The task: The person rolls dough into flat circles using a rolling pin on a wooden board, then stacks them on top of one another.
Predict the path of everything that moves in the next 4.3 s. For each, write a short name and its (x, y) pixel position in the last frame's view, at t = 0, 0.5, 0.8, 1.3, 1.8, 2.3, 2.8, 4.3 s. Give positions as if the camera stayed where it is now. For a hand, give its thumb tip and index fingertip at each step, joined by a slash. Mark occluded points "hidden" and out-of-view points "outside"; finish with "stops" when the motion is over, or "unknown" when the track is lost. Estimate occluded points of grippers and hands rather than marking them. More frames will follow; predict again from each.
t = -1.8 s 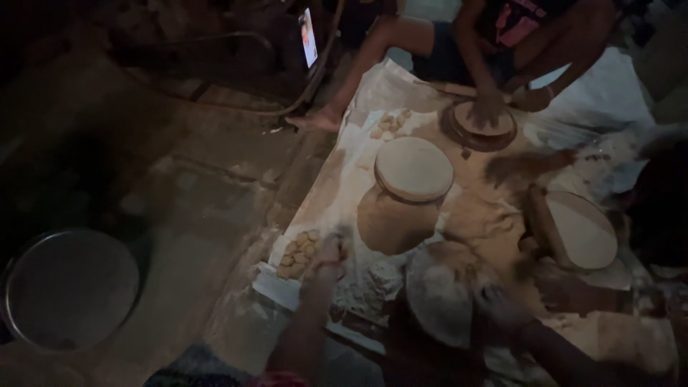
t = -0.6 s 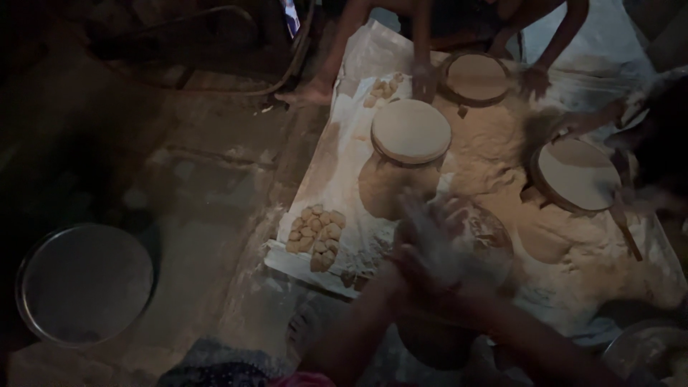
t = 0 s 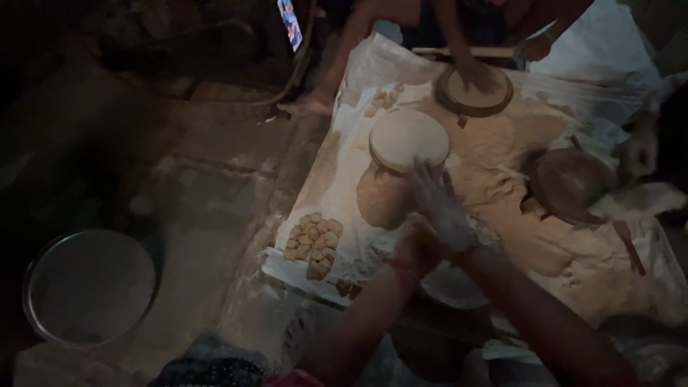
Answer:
dough piece / flat dough round: hidden (457, 240) (456, 234) hidden hidden hidden hidden (472, 204)
wooden rolling pin: (414, 309) (414, 309) hidden hidden hidden hidden hidden (455, 240)
left hand: (434, 221)/(432, 184) (469, 222)/(473, 203) (442, 214)/(446, 202) (397, 220)/(391, 204) (426, 208)/(426, 210) (404, 216)/(407, 199) (396, 242)/(396, 241) (411, 203)/(419, 179)
right hand: (411, 223)/(413, 179) (441, 229)/(438, 194) (477, 222)/(473, 195) (544, 164)/(527, 165) (536, 156)/(517, 163) (547, 158)/(526, 168) (508, 178)/(499, 178) (510, 250)/(510, 221)

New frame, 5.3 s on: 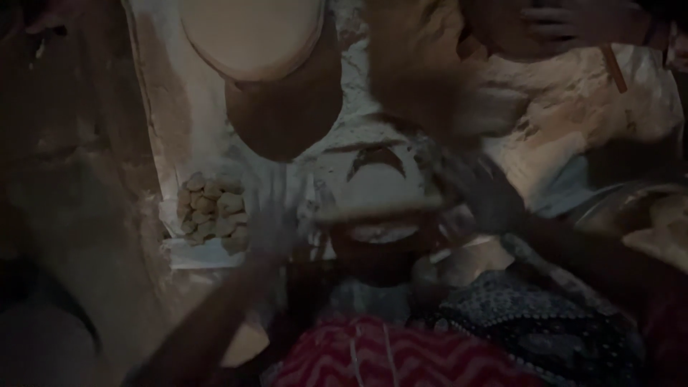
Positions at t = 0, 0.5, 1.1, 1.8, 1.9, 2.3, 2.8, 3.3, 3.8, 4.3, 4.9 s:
dough piece / flat dough round: (376, 188) (376, 188) (376, 188) (362, 202) (367, 208) (372, 233) (388, 199) (373, 214) (372, 205) stops
wooden rolling pin: (378, 212) (376, 206) (383, 163) (376, 236) (377, 248) (364, 279) (369, 281) (376, 247) (375, 191) (376, 195) (371, 267)
left hand: (314, 206)/(297, 159) (309, 166)/(285, 119) (317, 123)/(288, 79) (354, 162)/(345, 150) (358, 160)/(352, 155) (358, 252)/(370, 239) (395, 210)/(401, 185) (346, 223)/(351, 193) (308, 161)/(295, 120) (294, 151)/(275, 111) (375, 175)/(396, 145)
right hand: (448, 204)/(441, 160) (447, 181)/(440, 142) (458, 150)/(462, 111) (429, 244)/(426, 229) (426, 257)/(422, 242) (418, 284)/(416, 272) (427, 283)/(428, 277) (448, 256)/(447, 240) (467, 178)/(461, 160) (445, 187)/(446, 146) (442, 265)/(434, 251)

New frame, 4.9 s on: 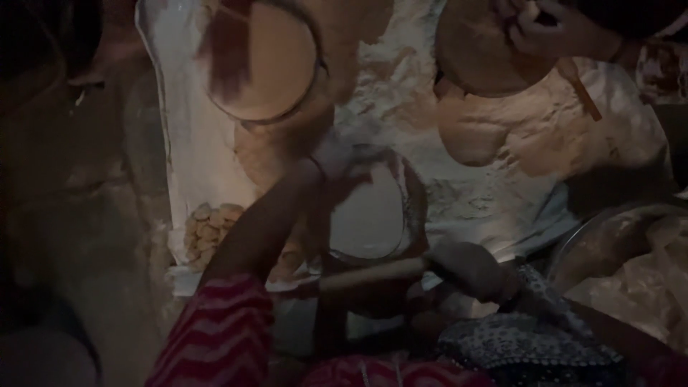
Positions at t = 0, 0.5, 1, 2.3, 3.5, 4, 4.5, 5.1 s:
dough piece / flat dough round: (365, 213) (377, 196) (366, 200) (376, 206) (370, 209) (370, 212) (374, 218) (380, 203)
wooden rolling pin: (368, 275) (370, 266) (370, 157) (397, 275) (376, 187) (383, 278) (389, 264) (382, 226)
left hand: (370, 186)/(389, 157) (397, 205)/(386, 163) (302, 138)/(274, 96) (416, 230)/(411, 186) (312, 168)/(290, 126) (370, 260)/(405, 232) (386, 233)/(375, 209) (301, 228)/(290, 189)
right hand: (438, 273)/(429, 259) (433, 260)/(422, 246) (447, 130)/(448, 104) (454, 263)/(445, 249) (466, 172)/(464, 148) (466, 272)/(458, 262) (468, 262)/(450, 249) (463, 228)/(450, 199)

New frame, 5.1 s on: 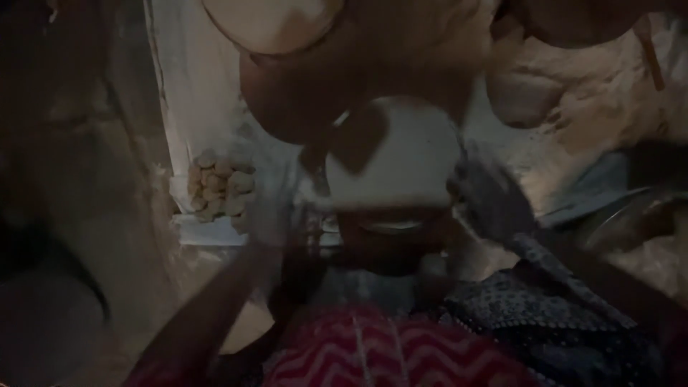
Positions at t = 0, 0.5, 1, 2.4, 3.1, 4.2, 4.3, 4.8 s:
dough piece / flat dough round: (391, 161) (391, 161) (346, 156) (378, 206) (399, 177) (253, 144) (200, 104) (221, 18)
wooden rolling pin: (385, 202) (392, 156) (364, 221) hidden hidden (366, 247) stops
left hand: (302, 200)/(292, 160) (316, 124)/(290, 80) (315, 179)/(299, 156) (431, 169)/(434, 141) (443, 175)/(435, 132) (264, 128)/(255, 97) (216, 92)/(192, 63) (259, 16)/outside
right hand: (468, 208)/(456, 178) (471, 128)/(474, 102) (444, 208)/(447, 199) (434, 151)/(418, 150) (440, 141)/(426, 133) (472, 165)/(465, 152) (479, 175)/(472, 161) (493, 198)/(491, 183)

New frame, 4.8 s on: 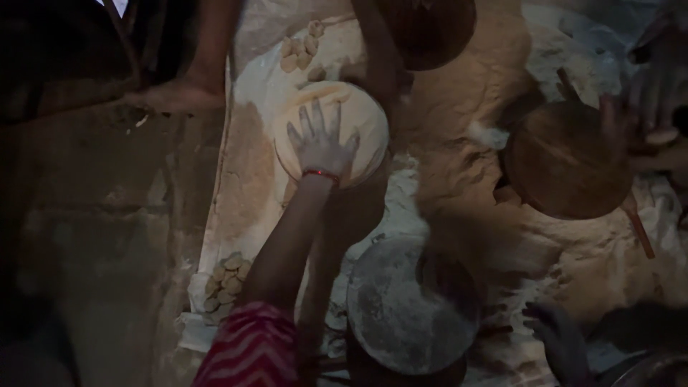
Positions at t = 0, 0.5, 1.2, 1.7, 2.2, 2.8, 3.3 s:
small dough ball: hidden hidden hidden hidden (270, 274) (274, 282) (361, 299)
left hand: (360, 136)/(338, 102) (341, 103)/(309, 80) (339, 184)/(322, 151) (283, 286)/(279, 264) (284, 281)/(280, 271) (271, 272)/(279, 273) (353, 281)/(358, 272)
right hand: (535, 320)/(531, 304) (533, 329)/(527, 315) (512, 310)/(511, 290) (468, 333)/(460, 290) (477, 308)/(456, 277) (414, 346)/(393, 322) (369, 320)/(357, 299)

